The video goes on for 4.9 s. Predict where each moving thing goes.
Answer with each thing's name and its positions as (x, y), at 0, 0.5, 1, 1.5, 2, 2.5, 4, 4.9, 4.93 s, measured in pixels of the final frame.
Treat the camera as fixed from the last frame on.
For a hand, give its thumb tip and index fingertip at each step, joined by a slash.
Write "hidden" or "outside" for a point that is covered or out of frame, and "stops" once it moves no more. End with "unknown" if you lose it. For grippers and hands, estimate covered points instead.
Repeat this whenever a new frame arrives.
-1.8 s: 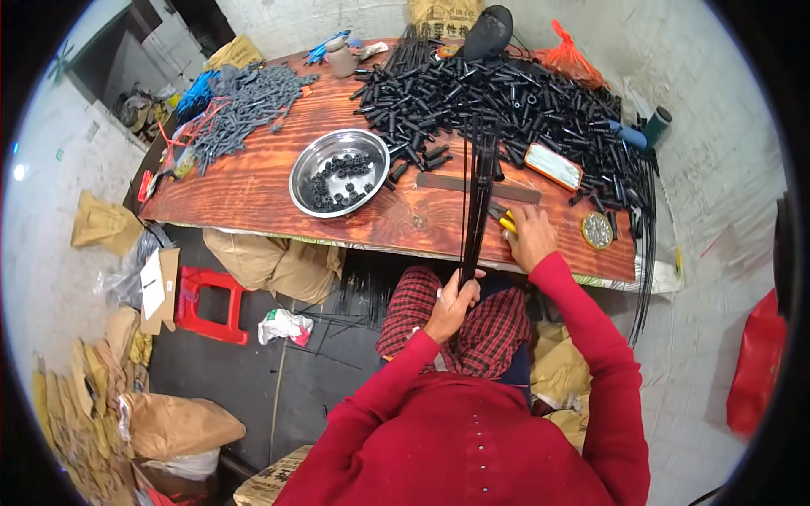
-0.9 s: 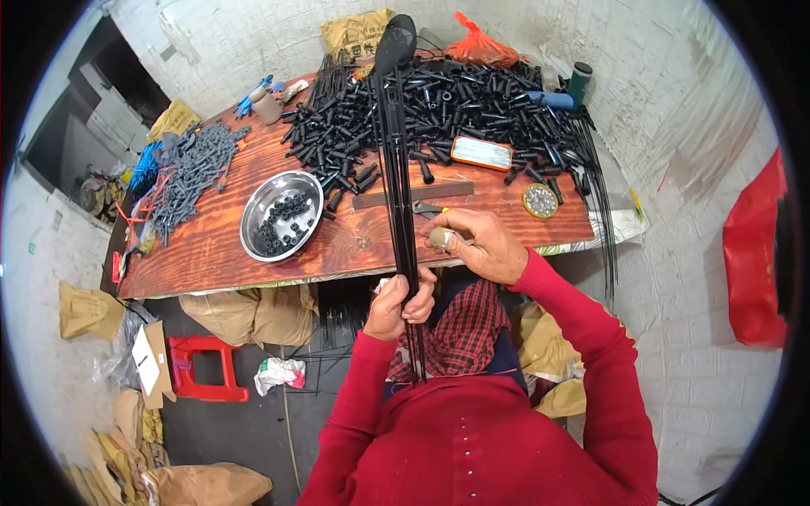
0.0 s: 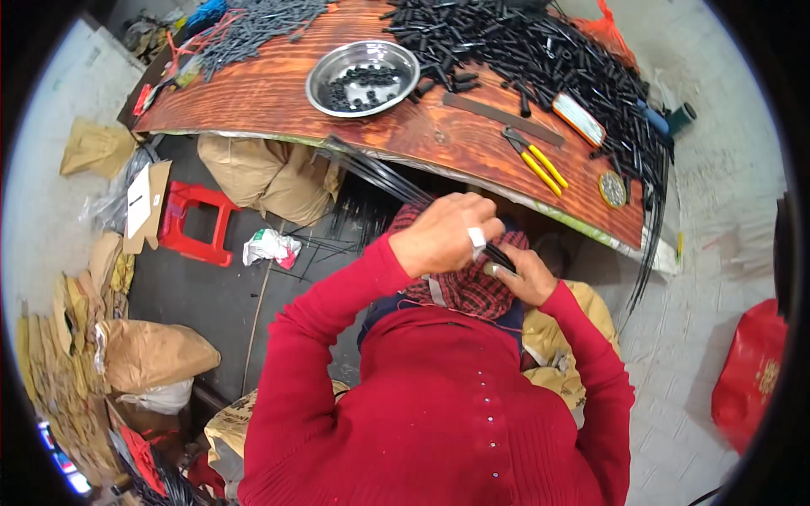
bundle of black umbrella ribs: (415, 199) (432, 168) (497, 133) (492, 178) (513, 184) (533, 194) (549, 192) stops
left hand: (479, 252)/(492, 234) (374, 111)/(385, 96) (542, 71)/(568, 69) (526, 122)/(541, 127) (525, 154)/(539, 161) (531, 173)/(542, 184) (537, 142)/(539, 124) (544, 142)/(526, 135) (544, 142)/(526, 135)
right hand: (492, 269)/(493, 255) (492, 239)/(500, 228) (463, 188)/(470, 182) (449, 239)/(454, 248) (483, 252)/(488, 231) (577, 151)/(538, 128) (564, 143)/(547, 136) (563, 139)/(531, 133) (561, 138)/(532, 134)

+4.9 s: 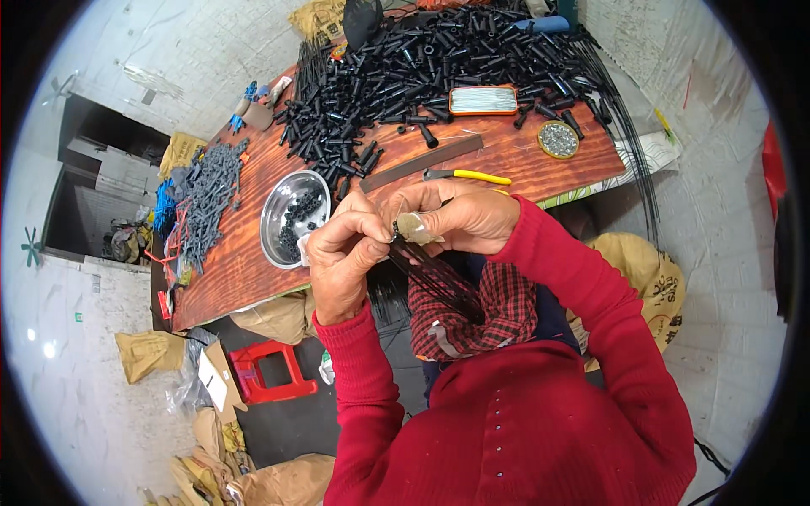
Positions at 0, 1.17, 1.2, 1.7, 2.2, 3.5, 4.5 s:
bundle of black umbrella ribs: (434, 273) (433, 277) (433, 276) (434, 278) (433, 271) (406, 257) (406, 284)
left hand: (392, 244)/(383, 241) (392, 259)/(385, 248) (393, 261)/(387, 250) (389, 252)/(383, 244) (384, 236)/(375, 226) (388, 230)/(372, 213) (306, 220)/(308, 211)
right hand: (408, 220)/(391, 229) (401, 231)/(389, 242) (401, 229)/(389, 241) (411, 249)/(389, 240) (392, 239)/(381, 227) (401, 231)/(395, 221) (405, 236)/(419, 231)

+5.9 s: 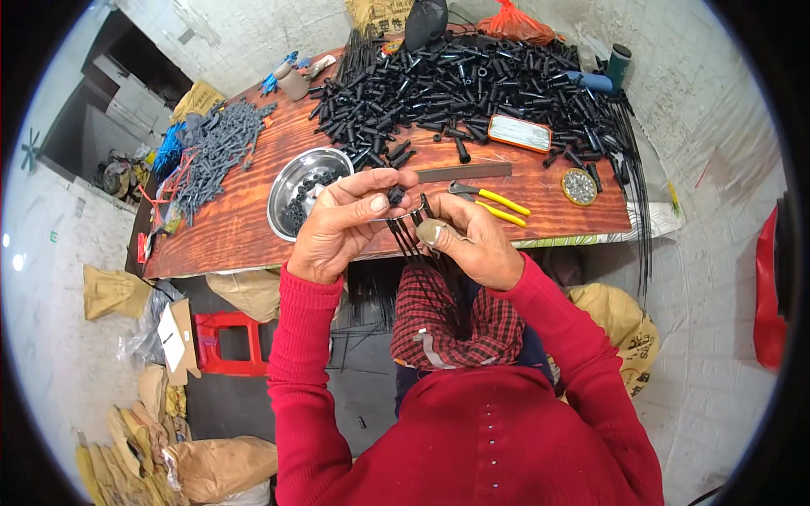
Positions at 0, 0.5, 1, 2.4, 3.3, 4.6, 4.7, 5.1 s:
left hand: (380, 202)/(390, 174) (370, 210)/(382, 193) (374, 207)/(385, 188) (398, 228)/(397, 190) (401, 204)/(394, 167) (393, 213)/(386, 181) stops
right hand: (423, 228)/(412, 223) (408, 233)/(403, 222) (412, 229)/(404, 219) (420, 217)/(401, 206) (427, 211)/(418, 201) (420, 223)/(416, 222) stops

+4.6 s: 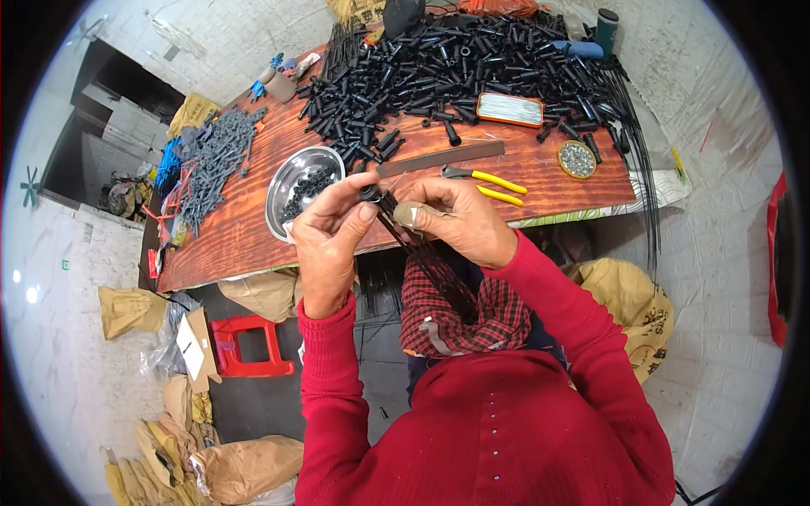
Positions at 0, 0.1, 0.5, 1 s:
bundle of black umbrella ribs: (425, 257) (426, 255) (428, 260) (421, 235)
small black plastic notched ring: (371, 194) (369, 190) (372, 197) (361, 178)
left hand: (374, 207)/(365, 175) (374, 204)/(365, 172) (374, 208)/(370, 174) (375, 189)/(372, 155)
right hand: (403, 214)/(401, 213) (401, 213)/(401, 212) (403, 215)/(407, 213) (395, 197)/(405, 198)

